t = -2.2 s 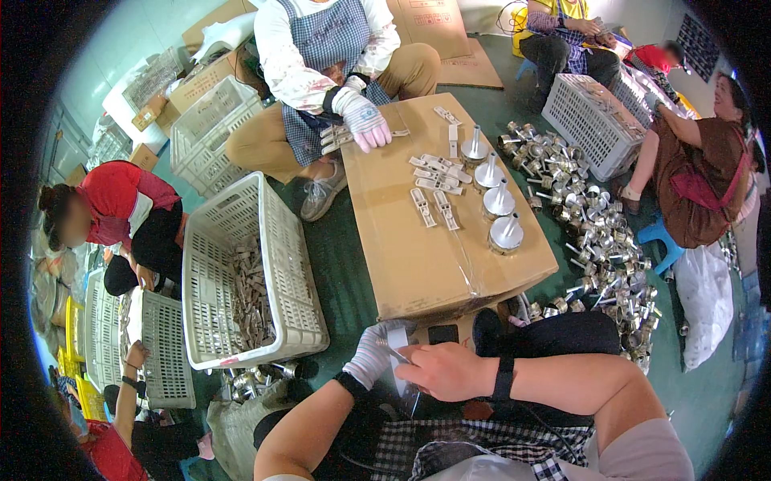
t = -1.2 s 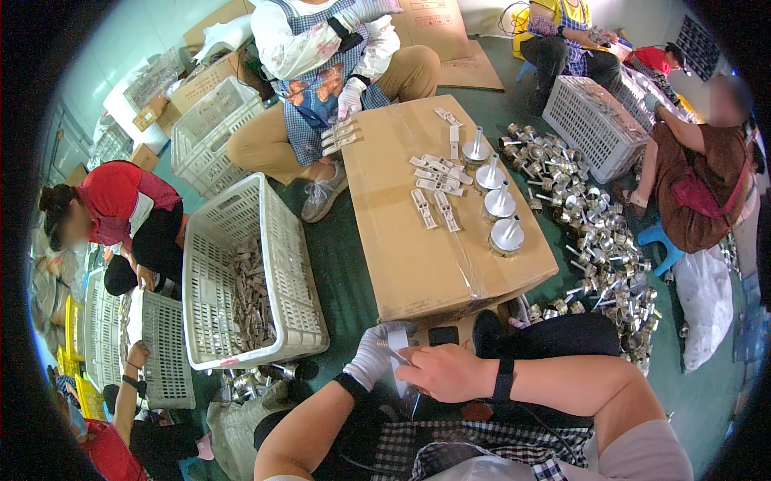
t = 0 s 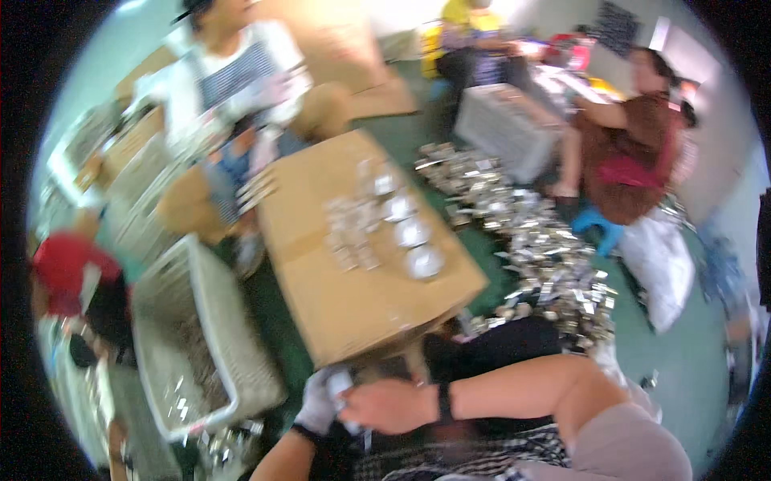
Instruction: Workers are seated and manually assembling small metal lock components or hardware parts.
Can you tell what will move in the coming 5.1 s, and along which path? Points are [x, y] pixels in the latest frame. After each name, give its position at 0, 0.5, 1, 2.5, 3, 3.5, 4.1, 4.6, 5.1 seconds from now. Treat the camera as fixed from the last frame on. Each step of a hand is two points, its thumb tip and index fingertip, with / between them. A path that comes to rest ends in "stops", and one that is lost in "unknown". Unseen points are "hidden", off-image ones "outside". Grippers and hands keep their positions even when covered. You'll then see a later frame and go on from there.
white tape roll: [343, 397] [327, 386] [350, 402] [357, 404] [355, 398] [353, 402] [342, 408] [356, 402] [352, 398]
curved metal bracket with stem: [337, 388] [345, 358] [353, 327] [381, 305] stops
left hand: [341, 382]/[347, 376] [317, 373]/[330, 374] [330, 375]/[343, 372] [341, 372]/[350, 367] [356, 378]/[359, 369] [339, 366]/[349, 363] [329, 372]/[339, 375] [340, 367]/[352, 361] [335, 365]/[346, 363]
right hand: [363, 424]/[359, 417] [342, 435]/[340, 431] [367, 351]/[350, 332] unknown

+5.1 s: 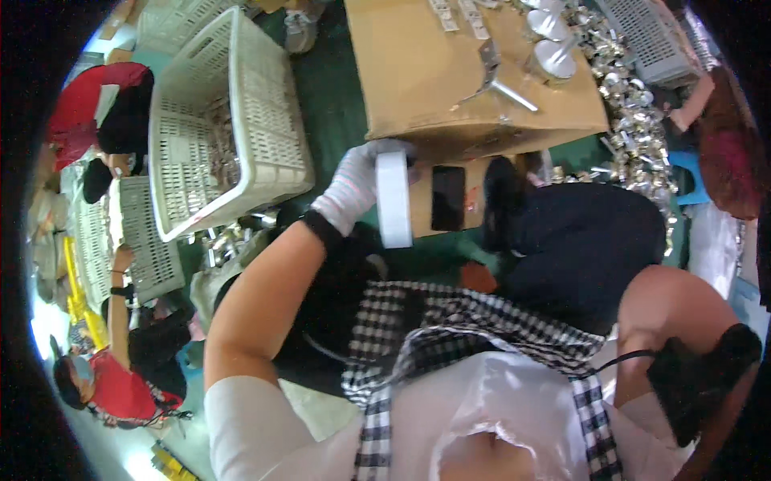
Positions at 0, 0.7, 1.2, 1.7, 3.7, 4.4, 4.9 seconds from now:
left hand: [387, 151]/[401, 152] [398, 178]/[405, 170] [376, 162]/[390, 165] [368, 160]/[383, 165] [398, 161]/[409, 160] [370, 154]/[385, 155] [390, 153]/[402, 154]

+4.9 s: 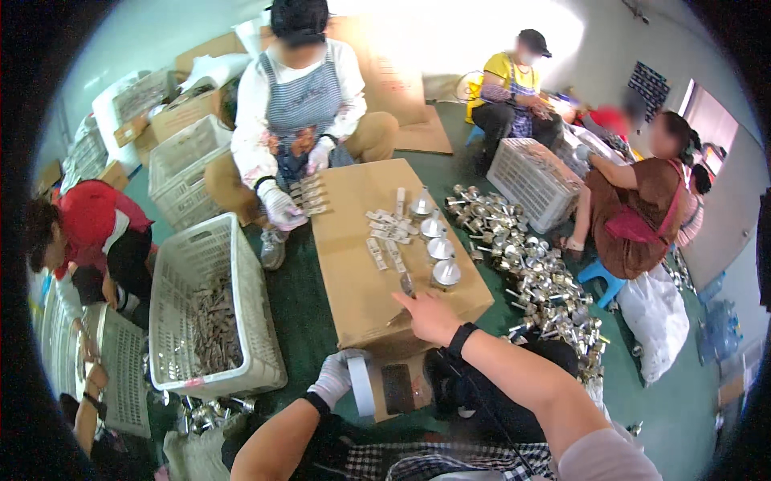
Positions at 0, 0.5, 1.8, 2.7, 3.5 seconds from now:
white tape roll: [361, 385] [340, 388] [351, 394] hidden hidden
curved metal bracket with stem: [408, 301] [367, 330] [371, 320] [383, 306] [371, 312]
left hand: [352, 355]/[360, 355] [337, 359]/[348, 357] [337, 362]/[349, 357] [327, 362]/[341, 366] [321, 363]/[333, 369]
right hand: [416, 315]/[408, 303] [388, 345]/[378, 336] [375, 352]/[369, 345] [376, 338]/[374, 329] [368, 342]/[368, 336]

